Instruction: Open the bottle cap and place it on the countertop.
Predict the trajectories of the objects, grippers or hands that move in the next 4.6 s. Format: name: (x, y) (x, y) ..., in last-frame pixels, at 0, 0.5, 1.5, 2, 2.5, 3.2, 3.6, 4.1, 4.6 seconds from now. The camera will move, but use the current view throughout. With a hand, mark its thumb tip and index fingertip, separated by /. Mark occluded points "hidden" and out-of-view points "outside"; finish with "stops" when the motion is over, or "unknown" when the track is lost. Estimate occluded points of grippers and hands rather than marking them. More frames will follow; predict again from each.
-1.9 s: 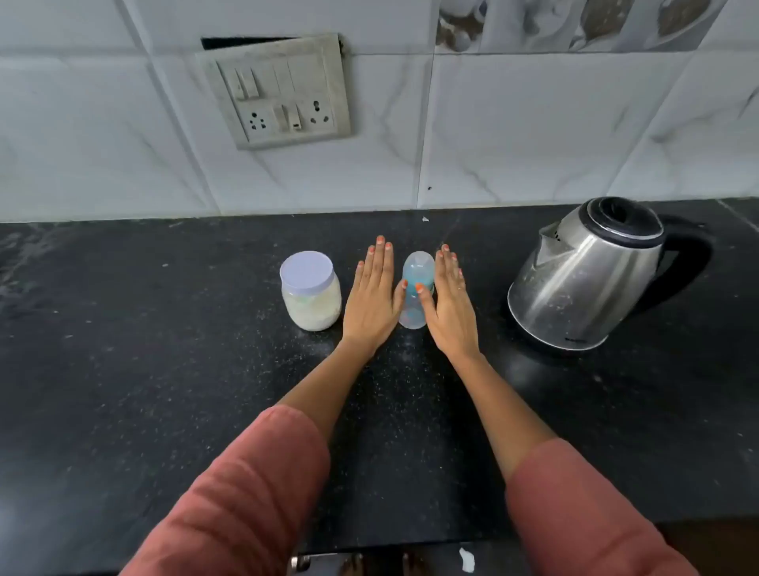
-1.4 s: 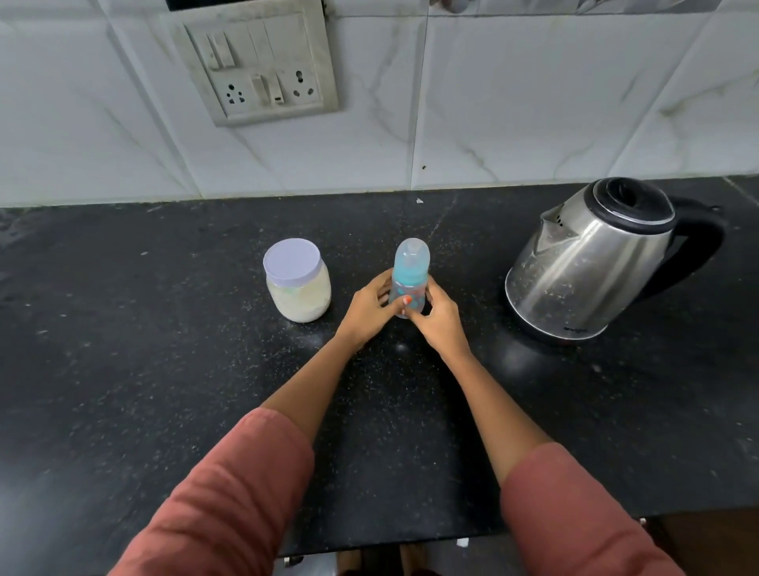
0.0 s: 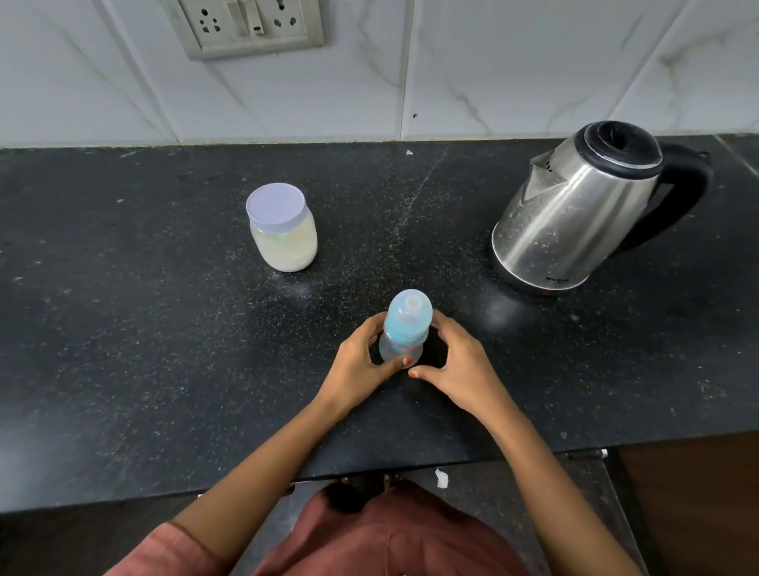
blue bottle cap with clear dome: (408, 317) (406, 315) (407, 318) (403, 322) (410, 321) (413, 322) (447, 286) (495, 321) (490, 327)
left hand: (409, 358)/(396, 312) (416, 353)/(407, 320) (419, 357)/(406, 321) (419, 357)/(406, 326) (418, 358)/(405, 318) stops
right hand: (406, 370)/(418, 308) (385, 337)/(407, 280) (391, 349)/(382, 295) (405, 340)/(390, 296) (404, 329)/(386, 294) (429, 326)/(388, 310) (449, 300)/(423, 260) (488, 330)/(488, 294) (485, 337)/(487, 300)

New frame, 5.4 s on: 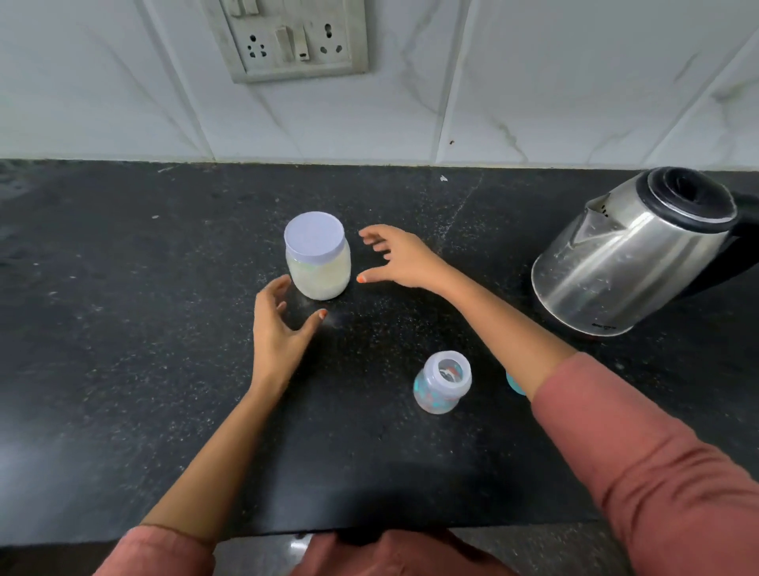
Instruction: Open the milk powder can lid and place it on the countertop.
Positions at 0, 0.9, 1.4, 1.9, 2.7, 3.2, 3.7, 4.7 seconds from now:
clear milk powder jar: (319, 270) (316, 306) (317, 378) (315, 397) (299, 399) (313, 397) (313, 393) (315, 377)
round lavender jar lid: (314, 235) (314, 266) (315, 338) (314, 359) (303, 364) (308, 365) (304, 371) (330, 288)
left hand: (323, 314)/(290, 279) (327, 325)/(289, 263) (332, 398)/(293, 327) (332, 418)/(293, 346) (342, 413)/(313, 343) stops
right hand: (358, 280)/(361, 233) (321, 317)/(326, 245) (321, 395)/(335, 308) (317, 422)/(333, 325) (297, 398)/(279, 331) (279, 395)/(282, 316) (296, 416)/(263, 348) (341, 314)/(304, 267)

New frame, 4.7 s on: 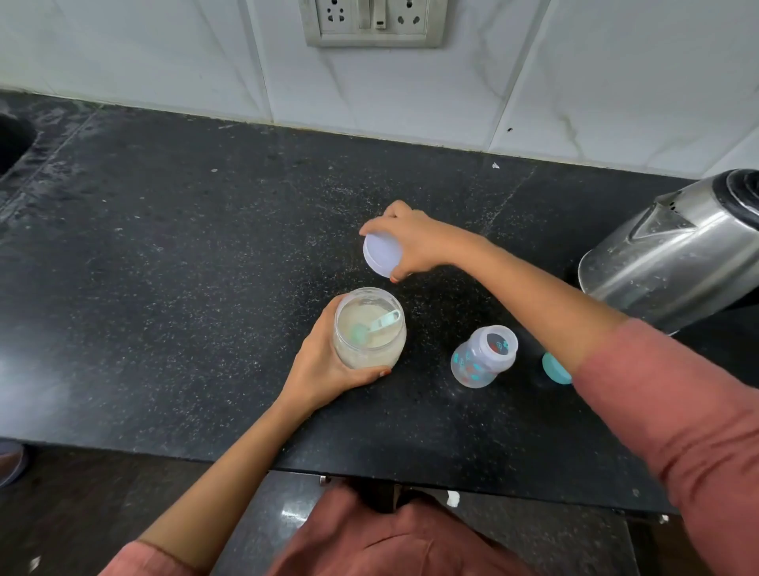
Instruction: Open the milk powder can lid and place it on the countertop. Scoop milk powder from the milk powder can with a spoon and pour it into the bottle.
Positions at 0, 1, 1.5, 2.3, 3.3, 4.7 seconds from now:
right hand: (392, 279)/(361, 230) (384, 297)/(371, 298) (384, 300)/(369, 292) (385, 313)/(377, 315) (387, 322)/(379, 332) (381, 328)/(381, 322)

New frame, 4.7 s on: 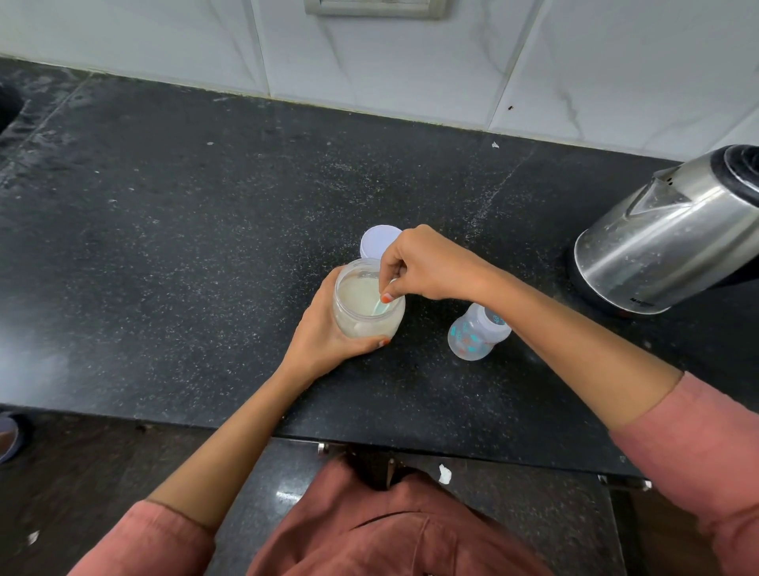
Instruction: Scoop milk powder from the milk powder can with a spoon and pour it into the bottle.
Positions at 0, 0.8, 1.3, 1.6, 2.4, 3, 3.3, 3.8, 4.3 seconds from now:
small mint green scoop: (379, 305) hidden hidden hidden (386, 292) (395, 284) (398, 277) (402, 276) (408, 277)
left hand: (393, 337)/(367, 264) (390, 338)/(365, 263) (390, 339)/(363, 263) (390, 339)/(362, 263) (390, 340)/(367, 265) (393, 346)/(351, 263) (383, 337)/(341, 269) (475, 361)/(455, 318) (499, 348)/(483, 301)
right hand: (380, 297)/(380, 291) (374, 306)/(374, 305) (364, 308)/(366, 307) (366, 309)/(367, 306) (401, 272)/(403, 271) (414, 266)/(415, 265) (421, 258)/(419, 256) (426, 256)/(423, 257) (424, 256)/(428, 259)

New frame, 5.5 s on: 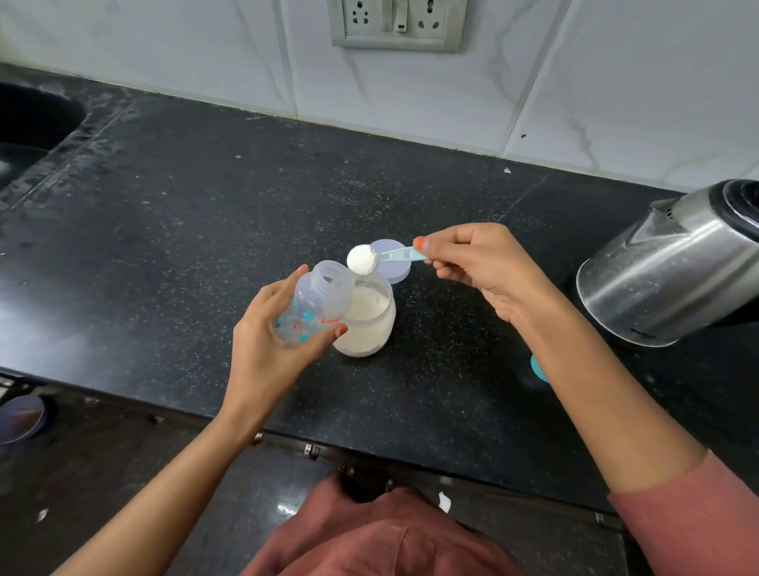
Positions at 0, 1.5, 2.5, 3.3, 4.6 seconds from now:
clear baby bottle: (313, 304) (322, 300) (328, 301) (329, 302) (308, 284)
small mint green scoop: (385, 257) (358, 258) (377, 246) (373, 254) (363, 305)
left hand: (347, 330)/(313, 269) (355, 311)/(335, 265) (354, 312)/(338, 266) (361, 314)/(339, 265) (341, 300)/(318, 254)
right hand: (415, 242)/(413, 245) (380, 258)/(389, 268) (407, 244)/(407, 234) (399, 261)/(401, 267) (374, 285)/(372, 284)

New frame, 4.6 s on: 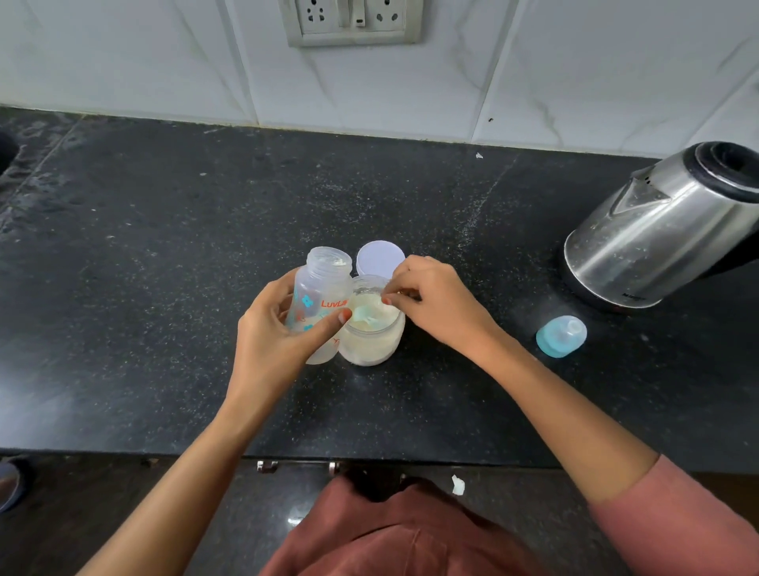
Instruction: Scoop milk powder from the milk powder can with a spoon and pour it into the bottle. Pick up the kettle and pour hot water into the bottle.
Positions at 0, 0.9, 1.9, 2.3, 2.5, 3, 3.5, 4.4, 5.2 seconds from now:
clear baby bottle: (319, 303) (513, 256) (569, 236) (563, 235) (549, 233) (511, 237) (504, 239) stops
steel electric kettle with black handle: (665, 227) (665, 227) (653, 232) (659, 228) (655, 221) (660, 212) (637, 214) (643, 211) (645, 208)
left hand: (359, 315)/(325, 269) (537, 275)/(517, 226) (588, 250)/(569, 211) (580, 250)/(561, 209) (564, 248)/(549, 208) (528, 256)/(510, 217) (518, 257)/(502, 218) stops
right hand: (383, 292)/(379, 291) (595, 262)/(597, 251) outside outside outside outside (727, 127)/(702, 139) (702, 133)/(700, 140) (697, 132)/(702, 131)

